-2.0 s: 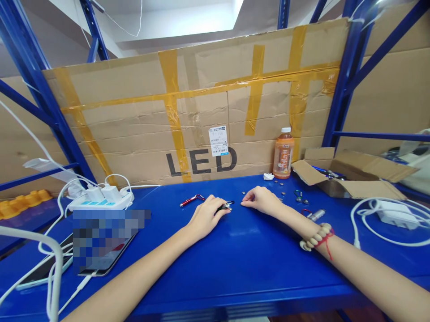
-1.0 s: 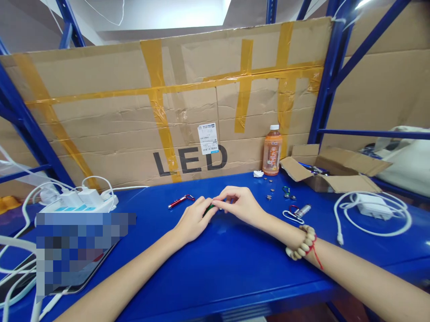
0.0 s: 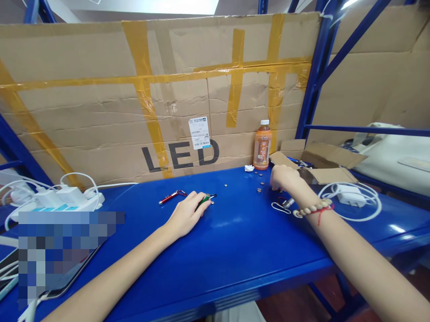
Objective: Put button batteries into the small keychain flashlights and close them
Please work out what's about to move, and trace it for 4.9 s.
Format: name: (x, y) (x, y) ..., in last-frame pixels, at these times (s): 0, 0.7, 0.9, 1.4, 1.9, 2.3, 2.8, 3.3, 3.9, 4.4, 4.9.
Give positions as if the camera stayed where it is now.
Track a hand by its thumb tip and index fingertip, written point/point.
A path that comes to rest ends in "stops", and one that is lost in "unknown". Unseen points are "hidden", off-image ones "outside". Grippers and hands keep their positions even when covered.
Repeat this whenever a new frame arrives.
silver button battery: hidden (240, 165) (214, 187) (211, 181) (209, 195) (209, 195) (212, 200) (207, 199) (210, 187) (210, 195) (209, 197)
left hand: (209, 201)/(208, 207) (210, 202)/(209, 208) (211, 203)/(211, 208) (211, 203)/(213, 204) (209, 201)/(211, 205) (206, 200)/(211, 204) (208, 201)/(213, 204) (205, 197)/(207, 202) (202, 194)/(205, 196) (205, 197)/(210, 198) (206, 200)/(215, 195)
right hand: (277, 189)/(273, 185) (246, 169)/(240, 165) (220, 190)/(214, 189) (216, 183)/(209, 180) (209, 193)/(209, 196) (210, 193)/(209, 195) (207, 211)/(213, 209) (205, 204)/(206, 199) (211, 188)/(210, 189) (208, 193)/(207, 195) (208, 196)/(208, 202)

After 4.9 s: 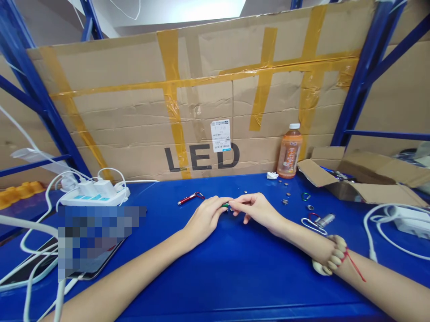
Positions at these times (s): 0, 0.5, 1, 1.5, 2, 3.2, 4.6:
left hand: (226, 206)/(235, 202) (224, 203)/(232, 203) (225, 206)/(230, 208) (226, 212)/(226, 217) (228, 211)/(235, 210) (225, 212)/(226, 220) (225, 208)/(233, 209)
right hand: (229, 203)/(228, 208) (229, 205)/(230, 206) (228, 208)/(230, 210) (229, 212)/(233, 215) (227, 212)/(238, 219) (226, 214)/(237, 215) (230, 208)/(231, 207)

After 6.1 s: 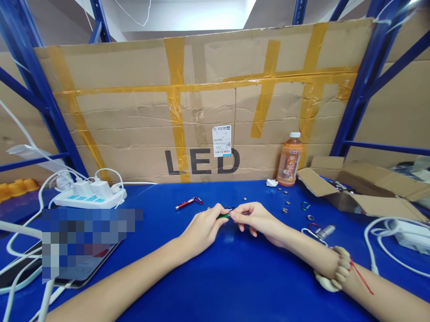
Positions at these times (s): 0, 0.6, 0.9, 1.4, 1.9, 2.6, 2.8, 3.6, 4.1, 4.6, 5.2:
silver button battery: hidden hidden hidden (227, 209) (232, 217) hidden hidden hidden (227, 208) (231, 212) hidden
left hand: (225, 217)/(227, 221) (228, 222)/(239, 219) (225, 217)/(233, 215) (222, 212)/(228, 215) (225, 219)/(234, 219) (225, 221)/(226, 226) (225, 220)/(225, 225) (226, 216)/(233, 214) (222, 212)/(228, 212) (224, 216)/(231, 215) (226, 219)/(231, 217)
right hand: (227, 215)/(231, 221) (228, 219)/(236, 228) (225, 214)/(235, 223) (229, 211)/(227, 207) (231, 221)/(234, 223) (227, 222)/(238, 225) (224, 224)/(236, 225) (227, 213)/(237, 222) (228, 211)/(227, 206) (230, 216)/(232, 217) (231, 220)/(235, 220)

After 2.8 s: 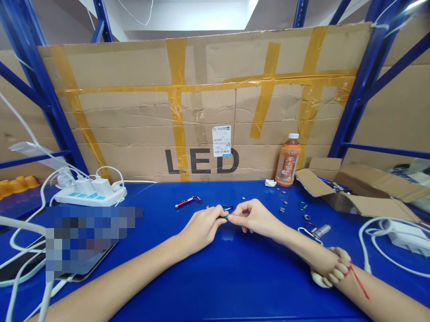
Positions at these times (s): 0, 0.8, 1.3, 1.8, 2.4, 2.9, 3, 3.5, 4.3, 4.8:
green keychain flashlight: (222, 217) (223, 212) (221, 208) (223, 211) (223, 214) (222, 211) (222, 211) (223, 211) (221, 211) (224, 217)
silver button battery: hidden hidden (225, 207) (229, 210) hidden hidden hidden hidden (228, 210) (229, 215)
left hand: (223, 218)/(223, 223) (224, 214)/(231, 212) (220, 211)/(227, 211) (222, 214)/(230, 213) (225, 217)/(229, 215) (223, 214)/(227, 212) (222, 213)/(227, 212) (223, 214)/(232, 208) (222, 212)/(227, 212) (224, 219)/(225, 223)
right hand: (223, 221)/(234, 223) (225, 212)/(235, 221) (226, 210)/(226, 204) (229, 214)/(230, 216) (229, 218)/(233, 219) (226, 208)/(225, 207) (226, 208)/(224, 206) (226, 208)/(225, 201) (228, 214)/(227, 210) (231, 217)/(230, 220)

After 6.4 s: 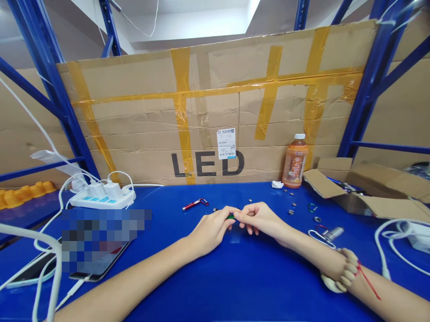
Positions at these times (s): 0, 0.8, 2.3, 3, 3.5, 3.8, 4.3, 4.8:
silver button battery: hidden hidden (235, 210) (239, 221) (238, 220) (236, 218) hidden hidden
left hand: (231, 220)/(240, 218) (230, 219)/(236, 217) (229, 215)/(236, 216) (233, 224)/(235, 228) (233, 222)/(234, 227) (233, 220)/(232, 224) (233, 220)/(234, 222) (233, 218)/(235, 219)
right hand: (231, 217)/(240, 224) (229, 218)/(239, 225) (236, 214)/(234, 214) (240, 222)/(241, 230) (236, 222)/(242, 227) (234, 219)/(241, 224) (233, 220)/(241, 223) (233, 217)/(236, 217)

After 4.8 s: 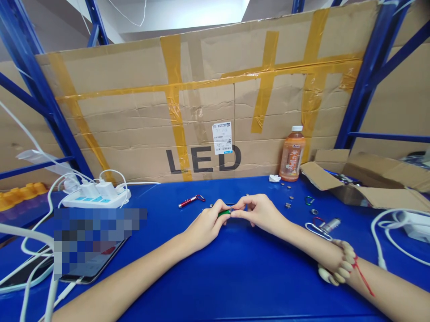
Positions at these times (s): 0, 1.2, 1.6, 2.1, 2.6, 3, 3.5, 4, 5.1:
green keychain flashlight: (225, 212) (222, 214) (221, 213) (221, 211) (221, 208) (219, 207) stops
green flashlight end cap: (309, 200) hidden hidden hidden (261, 189) (234, 208) (226, 210) (227, 212) (226, 202)
left hand: (229, 214)/(231, 215) (231, 216)/(230, 204) (229, 213)/(232, 210) (227, 209)/(230, 211) (226, 206)/(223, 215) (228, 207)/(221, 213) (223, 207)/(217, 211) (225, 207)/(219, 213) (228, 207)/(220, 213)
right hand: (229, 213)/(233, 213) (296, 196)/(293, 195) (293, 194)/(288, 195) (285, 199)/(292, 184) (263, 192)/(261, 171) (239, 207)/(232, 193) (228, 214)/(221, 207) (229, 219)/(221, 212) (231, 209)/(224, 209)

